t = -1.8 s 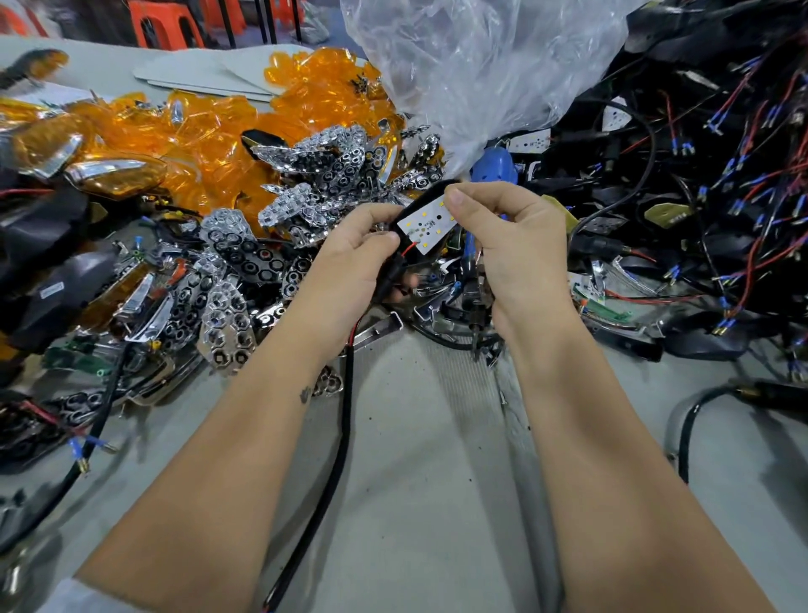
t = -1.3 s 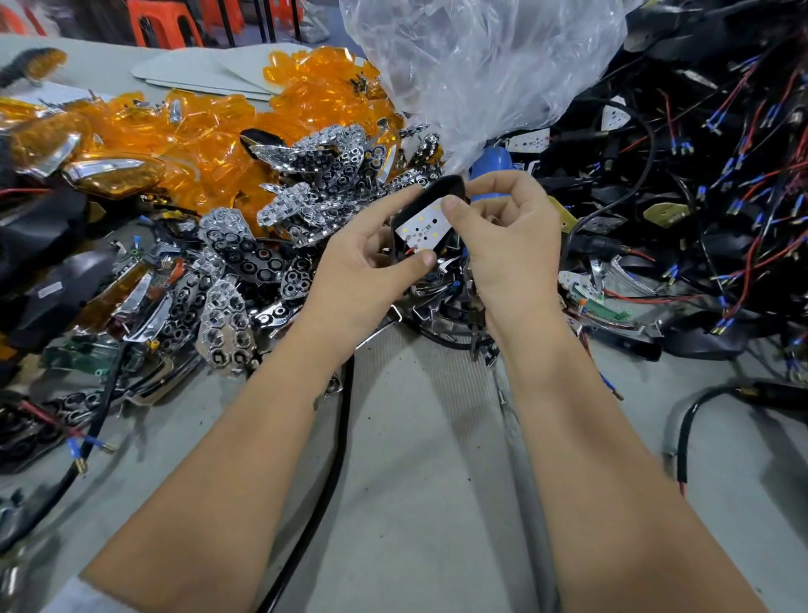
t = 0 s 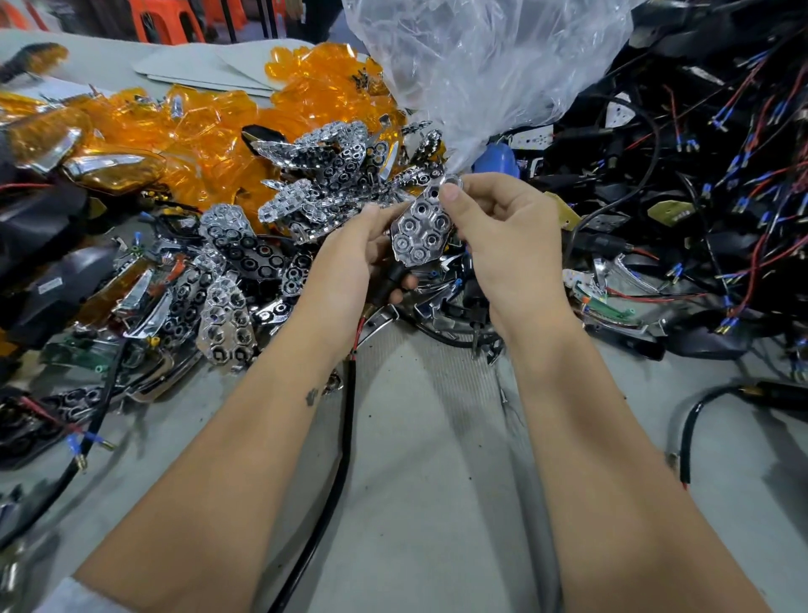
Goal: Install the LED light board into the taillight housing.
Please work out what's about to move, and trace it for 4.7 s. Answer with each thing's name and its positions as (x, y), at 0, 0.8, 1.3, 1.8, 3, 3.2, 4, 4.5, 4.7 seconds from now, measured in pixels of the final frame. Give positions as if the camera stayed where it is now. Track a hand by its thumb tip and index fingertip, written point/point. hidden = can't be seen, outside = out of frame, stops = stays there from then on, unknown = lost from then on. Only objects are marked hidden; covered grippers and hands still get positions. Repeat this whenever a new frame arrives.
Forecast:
black taillight housing with cable: (407, 246) (418, 228) (421, 236) (410, 240) (468, 211) (468, 212) (478, 207) (484, 201) (485, 201)
chrome reflector insert: (422, 227) (422, 219) (432, 226) (416, 231) (478, 202) (478, 202) (490, 196) (497, 191) (497, 190)
left hand: (373, 203)/(419, 206) (438, 252)/(430, 196) (409, 209)/(428, 196) (388, 204)/(411, 193) (370, 248)/(392, 236) (376, 240)/(379, 235) (384, 262)/(393, 265) (381, 251)/(391, 264) (383, 251)/(394, 263)
right hand: (441, 187)/(444, 192) (435, 185)/(452, 237) (430, 209)/(427, 219) (434, 183)/(415, 227) (511, 170)/(486, 199) (514, 171)/(488, 202) (483, 174)/(483, 181) (476, 182)/(487, 190) (470, 187)/(484, 189)

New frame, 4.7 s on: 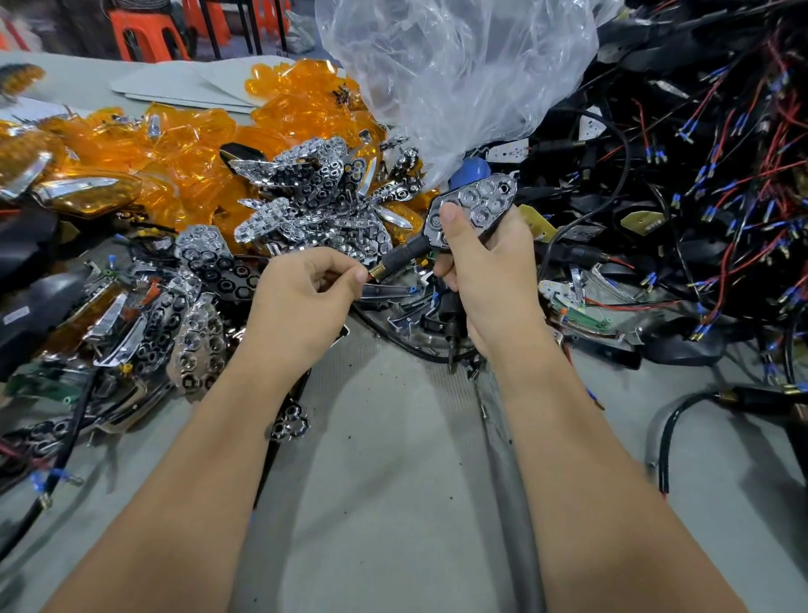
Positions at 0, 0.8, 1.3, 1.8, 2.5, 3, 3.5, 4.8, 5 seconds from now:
black taillight housing with cable: (460, 217) (465, 215) (462, 216) (442, 213) (395, 236) (413, 246) (412, 237) (389, 221) (398, 227)
chrome reflector insert: (471, 207) (477, 207) (474, 208) (455, 199) (399, 222) (419, 236) (426, 238) (392, 208) (404, 212)
left hand: (361, 269)/(372, 282) (354, 259)/(363, 260) (349, 266)/(351, 246) (347, 286)/(389, 252) (387, 227)/(396, 223) (402, 235)/(418, 273) (415, 248)/(431, 243) (389, 234)/(396, 249) (379, 220)/(410, 256)
right hand: (444, 204)/(458, 206) (476, 194)/(464, 194) (451, 200)/(454, 196) (434, 197)/(439, 193) (409, 205)/(402, 180) (440, 202)/(418, 199) (457, 220)/(424, 208) (395, 222)/(385, 221) (397, 213)/(391, 225)

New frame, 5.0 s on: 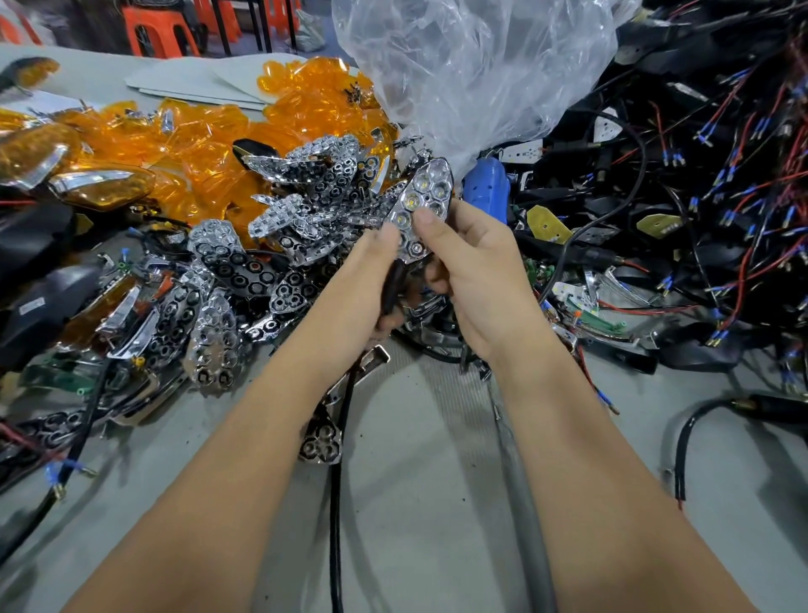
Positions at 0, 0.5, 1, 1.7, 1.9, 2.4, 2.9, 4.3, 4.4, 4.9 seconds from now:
black taillight housing with cable: (414, 225) (441, 212) (452, 210) (460, 206) (459, 206) (459, 205) (435, 208) (278, 222) (227, 209) (202, 220)
chrome reflector insert: (420, 210) (449, 200) (459, 199) (469, 194) (467, 195) (466, 192) (443, 195) (268, 209) (215, 199) (189, 211)
left hand: (396, 217)/(425, 255) (390, 305)/(389, 312) (394, 300)/(397, 258) (396, 296)/(401, 308) (394, 296)/(398, 307) (405, 315)/(403, 320) (364, 242)/(395, 252) (273, 184)/(292, 195) (220, 167)/(242, 183) (181, 186)/(197, 203)
right hand: (413, 211)/(407, 223) (442, 198)/(445, 220) (452, 195)/(455, 223) (459, 192)/(464, 197) (451, 196)/(458, 197) (454, 190)/(454, 194) (430, 194)/(435, 196) (372, 190)/(349, 183) (322, 173)/(295, 167) (327, 206)/(301, 172)

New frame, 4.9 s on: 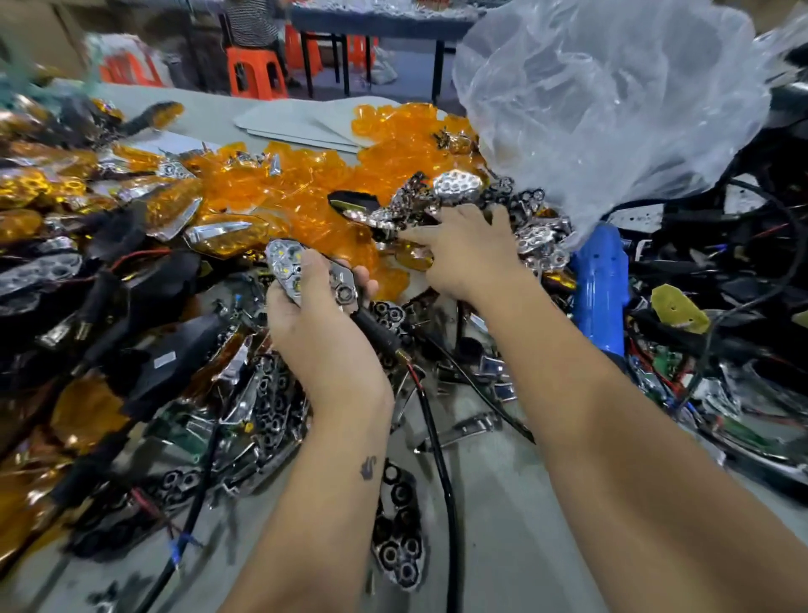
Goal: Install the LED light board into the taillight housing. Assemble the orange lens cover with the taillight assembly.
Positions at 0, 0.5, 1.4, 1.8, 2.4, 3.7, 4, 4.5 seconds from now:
black taillight housing with cable: (322, 284) (331, 285) (465, 340) (463, 332) (475, 329) stops
chrome reflector insert: (312, 276) (324, 277) (465, 333) hidden hidden hidden hidden hidden
orange lens cover: hidden (365, 251) (497, 281) (463, 291) (477, 293) stops
chrome trim strip: hidden hidden hidden hidden hidden (741, 340) (609, 304) (558, 297)
left hand: (308, 252)/(320, 267) (319, 256)/(330, 268) (465, 280)/(519, 301) (472, 293)/(497, 311) (482, 294)/(513, 314) (488, 298)/(519, 320) (487, 297)/(517, 313) (485, 301)/(515, 311)
right hand: (426, 262)/(401, 225) (371, 277)/(348, 233) (494, 330)/(495, 317) (653, 350)/(620, 320) (667, 400)/(650, 342) (710, 330)/(724, 329) (575, 294)/(592, 289) (542, 299)/(560, 310)

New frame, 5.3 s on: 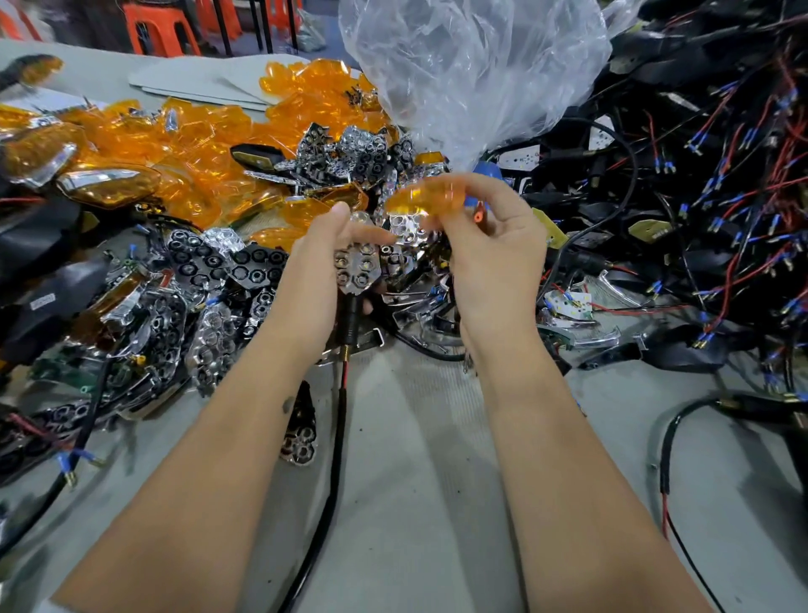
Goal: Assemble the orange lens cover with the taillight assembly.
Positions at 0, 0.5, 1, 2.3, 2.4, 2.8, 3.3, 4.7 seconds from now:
black taillight housing with cable: (356, 265) (367, 273) (361, 283) (357, 293) (357, 291) (363, 269) (349, 263) (386, 249)
chrome reflector insert: (357, 263) (372, 273) hidden hidden hidden (363, 268) (349, 258) (378, 236)
orange lens cover: (425, 198) (403, 226) (400, 232) (391, 227) (383, 223) (391, 220) (371, 216) (401, 215)
chrome trim strip: (430, 214) (433, 214) (414, 216) (404, 220) (395, 220) (395, 219) (380, 224) (418, 214)
left hand: (342, 198)/(402, 238) (398, 233)/(405, 240) (406, 242)/(412, 238) (405, 241)/(410, 233) (401, 240)/(407, 232) (392, 226)/(403, 230) (361, 200)/(381, 224) (391, 259)/(381, 202)
right hand: (435, 198)/(436, 182) (434, 252)/(432, 213) (421, 204)/(394, 212) (397, 228)/(402, 207) (400, 221)/(397, 198) (397, 229)/(411, 215) (388, 243)/(381, 218) (388, 228)/(383, 206)

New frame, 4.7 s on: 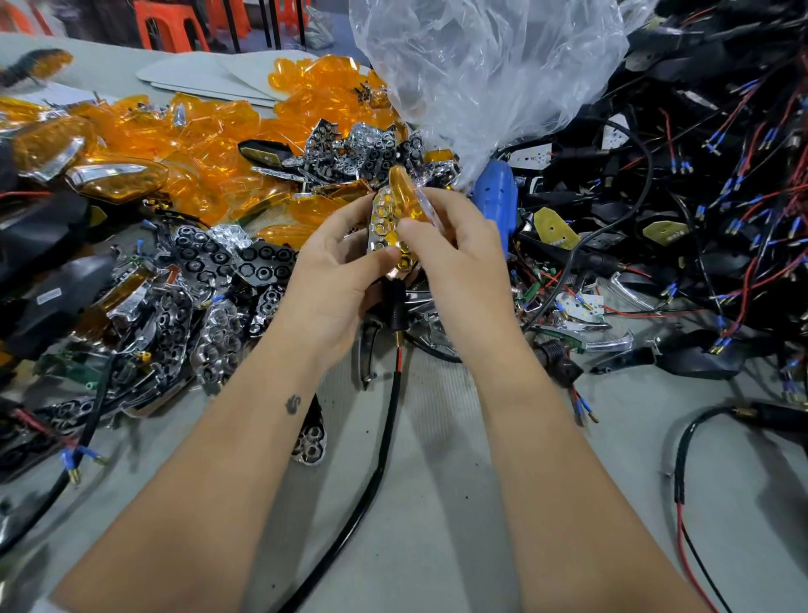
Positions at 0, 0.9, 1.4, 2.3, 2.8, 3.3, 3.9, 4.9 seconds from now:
black taillight housing with cable: (394, 246) (401, 246) (399, 251) (388, 259) (377, 250) (380, 237) (396, 228) (317, 221)
orange lens cover: (410, 212) (409, 220) (407, 223) (400, 245) (391, 234) (394, 224) hidden (289, 209)
chrome trim strip: (428, 211) (424, 227) (423, 228) (403, 223) (391, 220) hidden hidden hidden
left hand: (399, 257)/(389, 198) (393, 236)/(391, 202) (385, 234)/(393, 202) (397, 240)/(404, 229) (386, 225)/(387, 229) (367, 205)/(386, 199) (390, 219)/(409, 198) (326, 198)/(333, 206)
right hand: (397, 225)/(392, 202) (385, 223)/(408, 175) (391, 219)/(415, 175) (403, 224)/(372, 204) (352, 267)/(404, 221) (342, 249)/(381, 277) (403, 204)/(393, 273) (458, 209)/(433, 235)

